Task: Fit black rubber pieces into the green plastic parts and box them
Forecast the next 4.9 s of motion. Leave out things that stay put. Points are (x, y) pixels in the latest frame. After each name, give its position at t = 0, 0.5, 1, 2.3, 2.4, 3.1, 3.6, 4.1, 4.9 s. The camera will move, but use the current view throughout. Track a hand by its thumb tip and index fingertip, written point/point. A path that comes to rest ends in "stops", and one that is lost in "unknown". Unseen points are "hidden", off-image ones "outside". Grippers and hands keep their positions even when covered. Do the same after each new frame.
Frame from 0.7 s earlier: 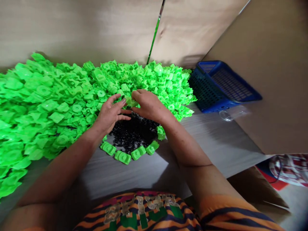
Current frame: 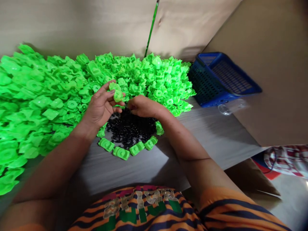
green plastic toy car body: (116, 92) (120, 97) (121, 96) (124, 97) (124, 97) (123, 97) (123, 97) stops
left hand: (117, 87)/(115, 83) (123, 95)/(122, 87) (122, 100)/(121, 84) (127, 101)/(126, 89) (127, 100)/(126, 89) (125, 94)/(123, 87) stops
right hand: (134, 110)/(131, 113) (134, 112)/(133, 117) (137, 114)/(134, 114) (123, 90)/(131, 98) (123, 90)/(131, 98) (121, 89)/(126, 94) (121, 91)/(125, 94) (121, 93)/(125, 95) (118, 91)/(125, 94)

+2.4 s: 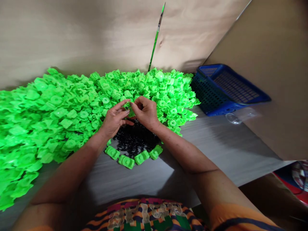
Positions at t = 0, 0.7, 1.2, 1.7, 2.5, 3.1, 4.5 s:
green plastic toy car body: (129, 108) (129, 108) (128, 108) (128, 108) (126, 108) (121, 101) (126, 105)
small black wheel axle piece: hidden (131, 103) (130, 103) (129, 104) (126, 104) (119, 97) hidden
left hand: (132, 111)/(131, 100) (130, 105)/(128, 99) (130, 106)/(128, 99) (130, 106)/(129, 101) (129, 105)/(128, 99) (122, 99)/(120, 92) (127, 104)/(124, 96)
right hand: (129, 102)/(135, 109) (127, 101)/(132, 105) (127, 103)/(131, 105) (127, 105)/(130, 106) (124, 103)/(130, 105) (129, 119)/(123, 118) (143, 109)/(137, 106)

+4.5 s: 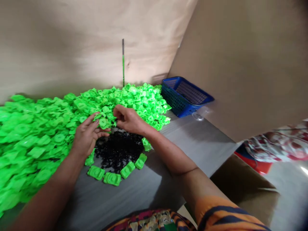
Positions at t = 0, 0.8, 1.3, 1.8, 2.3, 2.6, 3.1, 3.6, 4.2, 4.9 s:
left hand: (103, 120)/(100, 113) (99, 119)/(101, 112) (96, 121)/(99, 112) (100, 124)/(100, 111) (105, 123)/(99, 108) (106, 124)/(100, 108) (106, 124)/(100, 107) (106, 123)/(98, 106) (106, 125)/(100, 107) (105, 122)/(97, 110)
right hand: (120, 122)/(114, 120) (110, 123)/(105, 126) (109, 124)/(105, 128) (109, 123)/(105, 127) (109, 122)/(110, 123) (107, 122)/(109, 124) (104, 121)/(110, 124) (104, 122)/(108, 125) (105, 122)/(108, 126) (118, 116)/(116, 119)

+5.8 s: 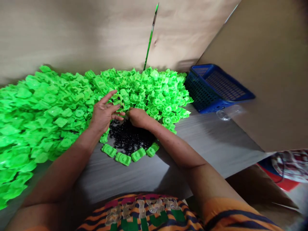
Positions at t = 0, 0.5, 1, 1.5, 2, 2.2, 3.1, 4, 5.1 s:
green plastic toy car body: (118, 100) (119, 100) (121, 104) (120, 107) (121, 104) (121, 105) (125, 107) (122, 106) (123, 105)
small black wheel axle piece: hidden (133, 112) (134, 107) (132, 110) (127, 113) (127, 116) hidden hidden hidden
left hand: (123, 105)/(117, 90) (124, 106)/(119, 91) (122, 98)/(119, 94) (122, 98)/(118, 97) (125, 99)/(120, 96) (124, 103)/(121, 97) (121, 109)/(128, 99) (121, 106)/(124, 101) (120, 100)/(119, 97)
right hand: (131, 117)/(128, 118) (135, 113)/(134, 113) (135, 108)/(135, 106) (134, 110)/(133, 108) (131, 114)/(134, 112) (129, 115)/(130, 112) (124, 111)/(120, 104) (124, 105)/(120, 105) (121, 109)/(119, 100)

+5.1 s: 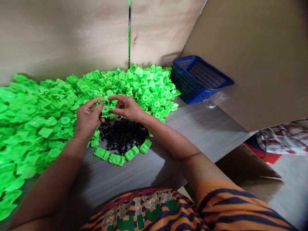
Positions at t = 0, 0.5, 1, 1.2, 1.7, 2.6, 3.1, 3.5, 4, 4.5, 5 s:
green plastic toy car body: (107, 107) (108, 109) (109, 108) (112, 110) (173, 112) (182, 115) (188, 118) stops
green plastic toy car body: hidden hidden hidden hidden hidden hidden hidden (128, 105) (111, 107) (107, 110) (105, 107)
small black wheel axle piece: hidden hidden hidden hidden hidden hidden hidden hidden (115, 98) (110, 105) (108, 105)
left hand: (105, 102)/(105, 99) (110, 107)/(107, 99) (113, 107)/(107, 100) (114, 110)/(110, 102) (119, 114)/(115, 102) (117, 112)/(116, 107) (120, 113)/(119, 109) (120, 111)/(113, 99) (113, 110)/(108, 102) (113, 105)/(105, 104) (108, 102)/(101, 101)
right hand: (108, 110)/(105, 102) (109, 116)/(112, 114) (109, 118)/(112, 112) (110, 119)/(117, 116) (172, 120)/(175, 120) (153, 92)/(149, 92) (151, 94)/(146, 94) (131, 97)/(130, 101) (108, 94)/(119, 102) (103, 102)/(114, 107) (109, 105)/(109, 103)

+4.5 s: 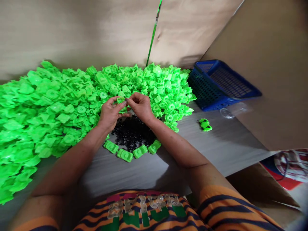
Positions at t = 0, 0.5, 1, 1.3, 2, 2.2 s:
left hand: (130, 100)/(121, 98) (126, 97)/(117, 95) (127, 106)/(122, 95) (126, 107)/(125, 94) (126, 97)/(123, 96) (126, 97)/(124, 95)
right hand: (120, 96)/(129, 103) (125, 100)/(125, 98) (124, 103)/(126, 101) (127, 103)/(125, 103) stops

